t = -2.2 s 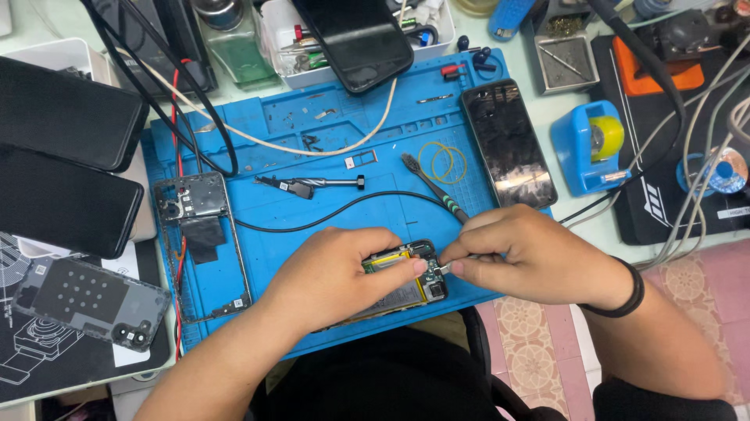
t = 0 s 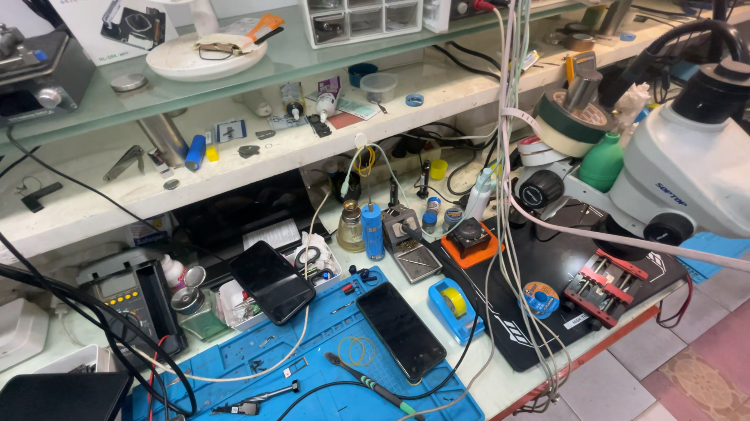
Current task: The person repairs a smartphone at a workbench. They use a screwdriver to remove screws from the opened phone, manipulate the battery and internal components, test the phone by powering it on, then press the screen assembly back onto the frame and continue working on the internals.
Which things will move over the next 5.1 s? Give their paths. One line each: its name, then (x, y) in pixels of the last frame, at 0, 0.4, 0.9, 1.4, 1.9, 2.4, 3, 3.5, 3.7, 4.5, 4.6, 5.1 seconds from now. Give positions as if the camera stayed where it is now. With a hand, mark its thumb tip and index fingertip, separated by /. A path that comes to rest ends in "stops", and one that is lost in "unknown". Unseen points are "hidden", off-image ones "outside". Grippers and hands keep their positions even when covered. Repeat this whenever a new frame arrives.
opened realme smartphone: hidden hidden (305, 396) (317, 388) (319, 388) (337, 402) (344, 399) (337, 385) (350, 357) (393, 370) (392, 370) (382, 378)
light gray charging cable: (451, 401) (460, 393) outside stops
left hand: (320, 393)/(345, 395) (295, 382)/(337, 376) (262, 390)/(322, 360) (229, 398)/(308, 345) (235, 387)/(339, 345) (263, 392)/(348, 356) (273, 386)/(362, 357) (291, 369)/(356, 343) (330, 370)/(356, 346) (374, 392)/(366, 357) (373, 394)/(365, 359) (367, 398)/(359, 360)
right hand: outside outside/(356, 420) (367, 412)/(354, 405) (378, 416)/(364, 398) (387, 410)/(377, 384) (374, 384)/(357, 366) (379, 367)/(361, 367) (358, 419)/(363, 340) outside/(363, 350) (419, 354)/(398, 340) (415, 350)/(396, 341) (399, 346)/(389, 348)

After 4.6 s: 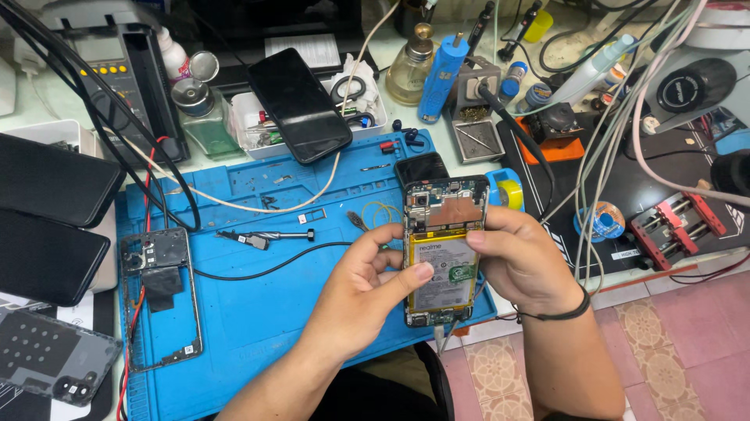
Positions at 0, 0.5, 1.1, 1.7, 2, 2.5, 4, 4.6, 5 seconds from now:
opened realme smartphone: (444, 251) (429, 256) (377, 228) (308, 239) (309, 238) (398, 213) (424, 201) (420, 200) (429, 204)
light gray charging cable: (442, 343) (442, 343) (490, 305) (522, 279) (497, 288) (539, 288) (487, 296) (486, 297) (472, 300)
left hand: (422, 271)/(413, 231) (410, 272)/(404, 231) (375, 252)/(354, 208) (281, 217)/(328, 202) (273, 226)/(329, 197) (365, 194)/(434, 169) (401, 177)/(464, 155) (389, 174)/(463, 153) (357, 162)/(473, 154)
right hand: (478, 237)/(453, 222) (459, 228)/(444, 227) (397, 273)/(399, 235) (394, 294)/(399, 279) (394, 302)/(388, 300) (418, 291)/(414, 283) (423, 281)/(423, 276) (427, 281)/(424, 275) (435, 288)/(432, 284)

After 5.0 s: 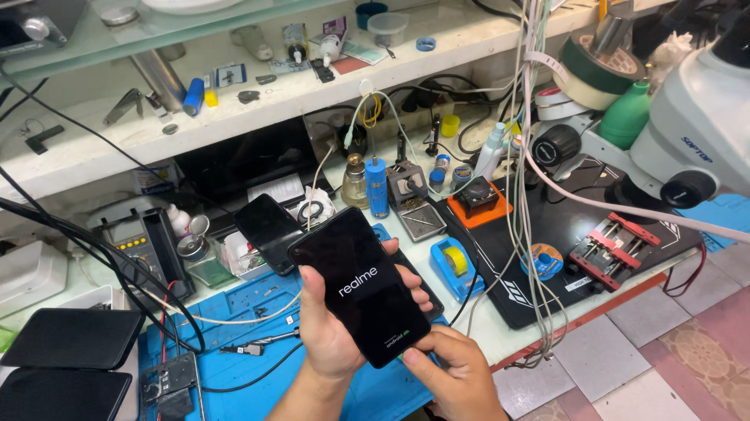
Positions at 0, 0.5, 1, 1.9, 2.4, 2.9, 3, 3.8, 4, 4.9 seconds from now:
opened realme smartphone: (360, 287) (319, 272) (340, 275) (356, 280) (357, 275) (353, 278) (350, 281) (281, 353) (298, 371) (239, 411)
light gray charging cable: (408, 357) (411, 346) (399, 349) (402, 356) (409, 348) (405, 346) (403, 349) (378, 406) (398, 369) (398, 369)
left hand: (295, 270)/(388, 241) (243, 266)/(347, 226) (265, 269)/(364, 229) (295, 279)/(382, 238) (283, 277)/(384, 234) (283, 281)/(379, 238) (283, 284)/(377, 240) (301, 328)/(330, 293) (310, 356)/(336, 320) outside/(289, 391)
right hand: (409, 359)/(407, 356) (413, 348)/(404, 333) (405, 348)/(395, 350) (404, 353)/(399, 314) (412, 361)/(400, 314) (406, 355)/(397, 353) (404, 353)/(397, 352) (402, 390)/(385, 354) (405, 321)/(364, 356) outside/(321, 369)

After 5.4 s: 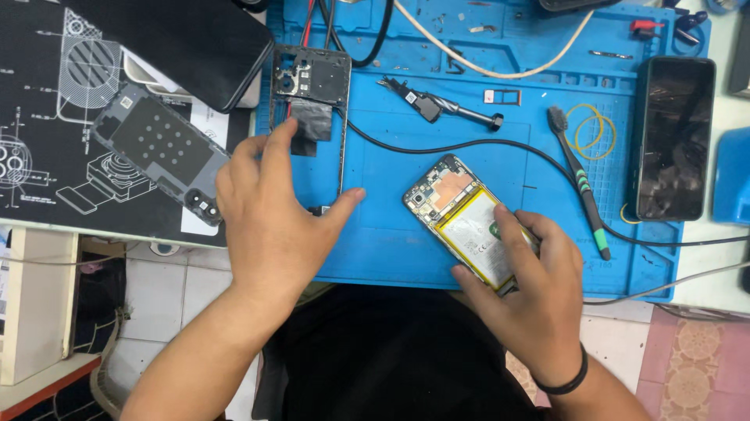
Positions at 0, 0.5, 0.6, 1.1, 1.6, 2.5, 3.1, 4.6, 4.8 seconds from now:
opened realme smartphone: (471, 222) (470, 188) stops
phone mid-frame with black film: (311, 129) (311, 167) (310, 175) (365, 188) (413, 215) (427, 223) (435, 216) (335, 201) (335, 198)
small black speaker cover: (421, 104) (421, 104) (421, 104) (421, 104) (421, 104) (421, 104) (421, 104) (393, 92) (428, 147)
left hand: (352, 197)/(288, 124) (316, 233)/(271, 167) (308, 241)/(272, 178) (335, 262)/(345, 191) (410, 306)/(420, 218) (439, 307)/(417, 204) (452, 294)/(422, 199) (338, 258)/(297, 180) (336, 257)/(299, 179)
right hand: (461, 271)/(502, 208) (443, 240)/(511, 166) (441, 237)/(507, 162) (454, 226)/(499, 170) (440, 220)/(447, 184) (449, 201)/(458, 160) (450, 189)/(464, 148) (409, 104)/(396, 72) (416, 109)/(392, 67)

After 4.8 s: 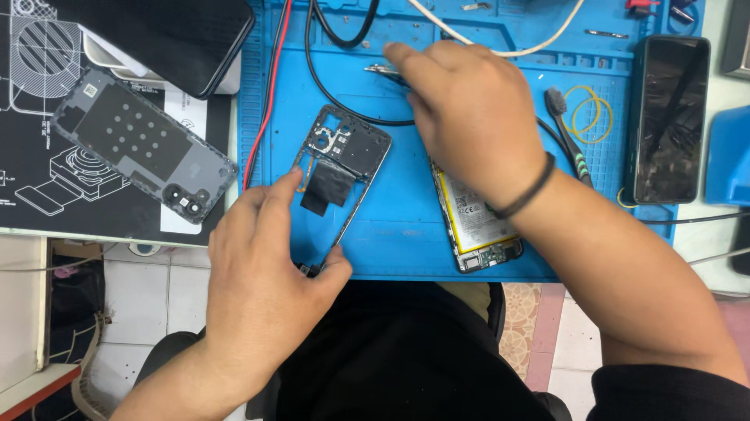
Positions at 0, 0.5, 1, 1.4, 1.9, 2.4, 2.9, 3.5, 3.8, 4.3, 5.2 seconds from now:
small black speaker cover: (427, 132) (510, 260) (485, 257) (484, 254) (489, 249) (490, 249) (491, 248) (491, 247) (492, 246) (491, 234) (491, 234)
gray precision screwdriver: (389, 72) (389, 72) (389, 72) (389, 72) (389, 72) (389, 72) (389, 72) (389, 72) (389, 72) (389, 72) (493, 188)
left hand: (334, 253)/(292, 171) (429, 307)/(414, 243) (458, 287)/(460, 237) (459, 295)/(462, 258) (463, 302)/(467, 262) (465, 304)/(467, 263) (466, 301)/(467, 262) (466, 302)/(466, 262) (462, 299)/(458, 261) (464, 295)/(455, 263) (413, 224)/(397, 193)
right hand: (415, 92)/(391, 46) (543, 252)/(548, 237) (504, 256)/(516, 239) (499, 256)/(518, 239) (516, 252)/(531, 238) (530, 275)/(516, 243) (532, 271)/(527, 246) (526, 276)/(523, 239) (530, 271)/(526, 240) (537, 167)/(536, 148) (504, 209)/(511, 180)

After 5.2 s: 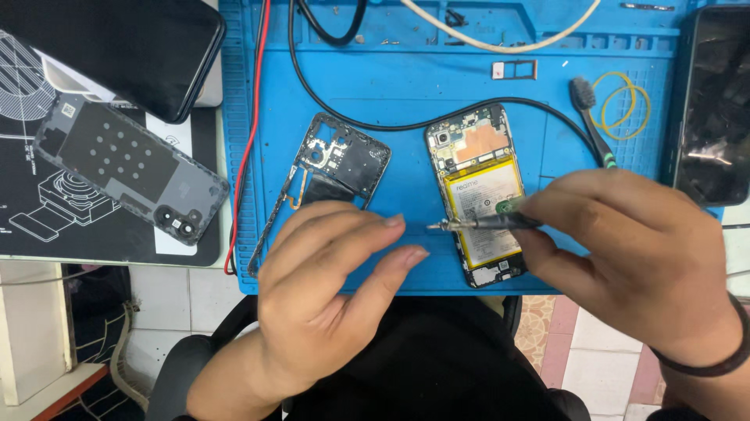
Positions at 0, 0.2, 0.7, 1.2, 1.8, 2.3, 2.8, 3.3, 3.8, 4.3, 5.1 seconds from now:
gray precision screwdriver: (506, 221) (514, 246) (511, 259) (513, 272) (513, 280) (636, 269) (605, 292) (581, 288) (550, 293) (533, 290) (523, 287)
left hand: (416, 259)/(396, 232) (438, 261)/(429, 236) (441, 281)/(432, 260) (432, 294)/(433, 275) (430, 299)/(432, 284) (485, 343)/(488, 289) (494, 336)/(519, 291) (496, 338)/(524, 299) (497, 338)/(522, 299) (496, 341)/(521, 301) (493, 343)/(516, 301)
right hand: (520, 233)/(528, 206) (527, 264)/(535, 231) (527, 274)/(536, 242) (527, 284)/(538, 254) (528, 296)/(530, 266) (676, 337)/(663, 287) (666, 358)/(633, 306) (632, 346)/(603, 296) (600, 360)/(571, 301) (584, 348)/(558, 298) (569, 338)/(548, 284)

